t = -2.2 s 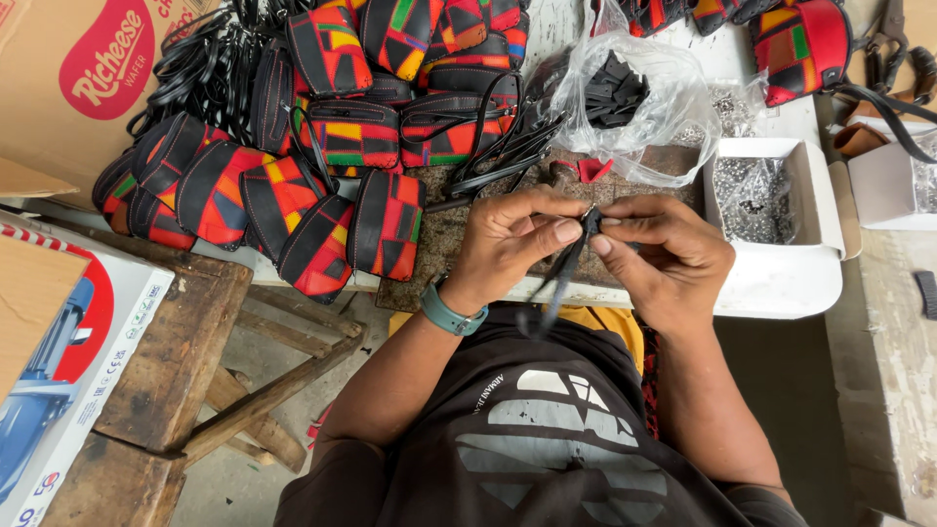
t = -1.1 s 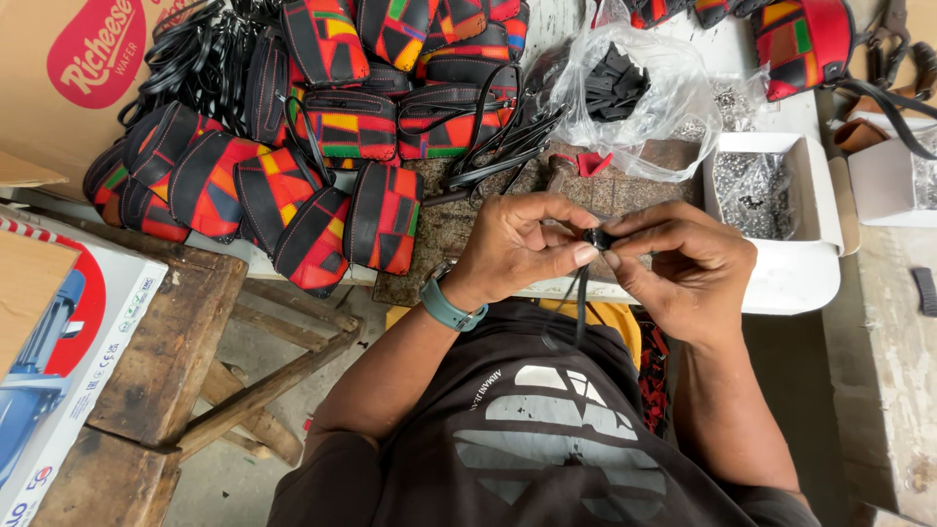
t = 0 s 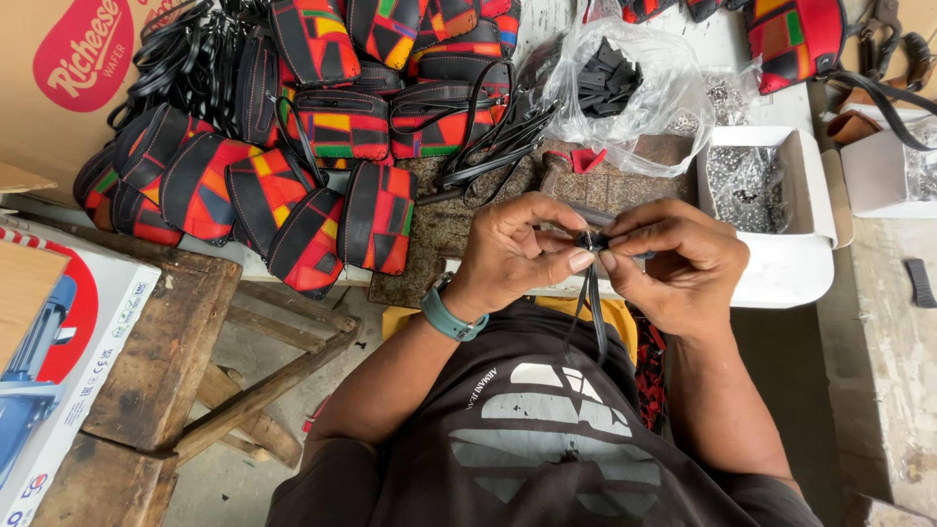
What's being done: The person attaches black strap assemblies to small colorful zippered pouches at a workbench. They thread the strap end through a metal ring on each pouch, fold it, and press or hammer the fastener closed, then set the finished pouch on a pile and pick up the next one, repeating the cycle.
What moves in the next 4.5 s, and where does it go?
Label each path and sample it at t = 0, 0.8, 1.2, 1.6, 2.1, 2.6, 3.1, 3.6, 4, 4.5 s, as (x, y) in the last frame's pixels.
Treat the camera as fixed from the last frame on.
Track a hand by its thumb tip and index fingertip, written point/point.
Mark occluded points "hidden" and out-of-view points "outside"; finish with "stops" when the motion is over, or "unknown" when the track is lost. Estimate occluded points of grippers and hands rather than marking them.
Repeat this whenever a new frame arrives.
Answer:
black strap loop with metal ring: (590, 285) (580, 277) (577, 277) (557, 277) (592, 211) (590, 195) stops
red patterned zippered pouch: (444, 120) (444, 120) (444, 120) (444, 120) (444, 120) (449, 102) (551, 124) (566, 170) (525, 204) (533, 158)
left hand: (580, 256)/(582, 230) (563, 236)/(563, 213) (570, 254)/(580, 224) (570, 253)/(578, 223) (531, 163)/(526, 140) (460, 80)/(448, 72) (517, 120)/(519, 102) (517, 117)/(497, 104) (539, 184)/(516, 146) (541, 128)/(523, 100)
right hand: (603, 255)/(618, 246) (592, 243)/(611, 232) (588, 250)/(610, 249) (587, 251)/(606, 242) (623, 169)/(642, 171) (620, 177)/(627, 158) (560, 174)/(607, 98) (610, 215)/(612, 167) (707, 106)/(706, 98) (717, 68)/(726, 66)

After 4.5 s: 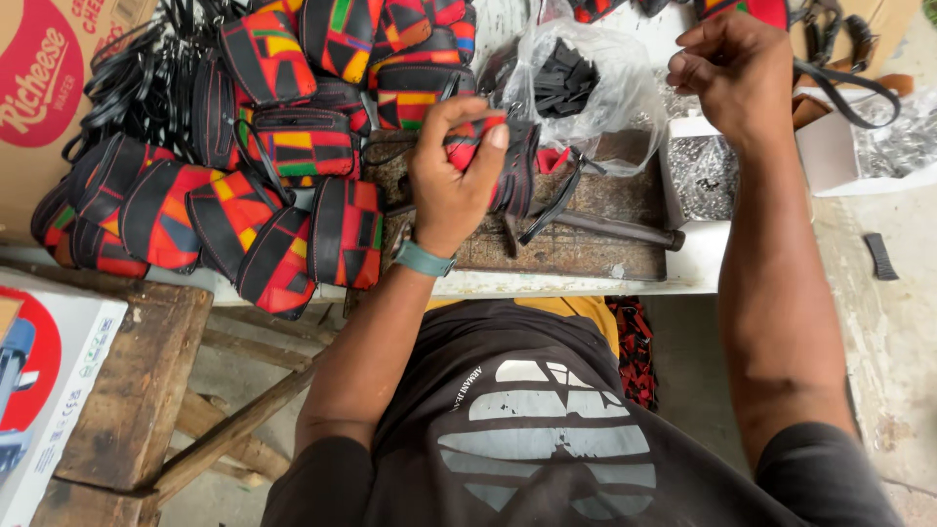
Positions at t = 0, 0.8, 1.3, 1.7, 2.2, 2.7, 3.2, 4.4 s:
red patterned zippered pouch: (490, 161) (540, 164) (525, 169) (486, 198) (484, 188) (483, 176) (505, 182) (506, 180)
left hand: (499, 130)/(479, 104) (563, 135)/(537, 115) (532, 157)/(514, 125) (497, 170)/(482, 160) (493, 164)/(475, 143) (494, 158)/(473, 137) (507, 165)/(482, 139) (516, 161)/(486, 130)
right hand: (667, 60)/(675, 57) (577, 178)/(613, 139) (594, 156)/(605, 134) (667, 94)/(668, 83) (671, 85)/(665, 80) (672, 53)/(672, 52) (548, 163)/(562, 148) (530, 167)/(557, 156)

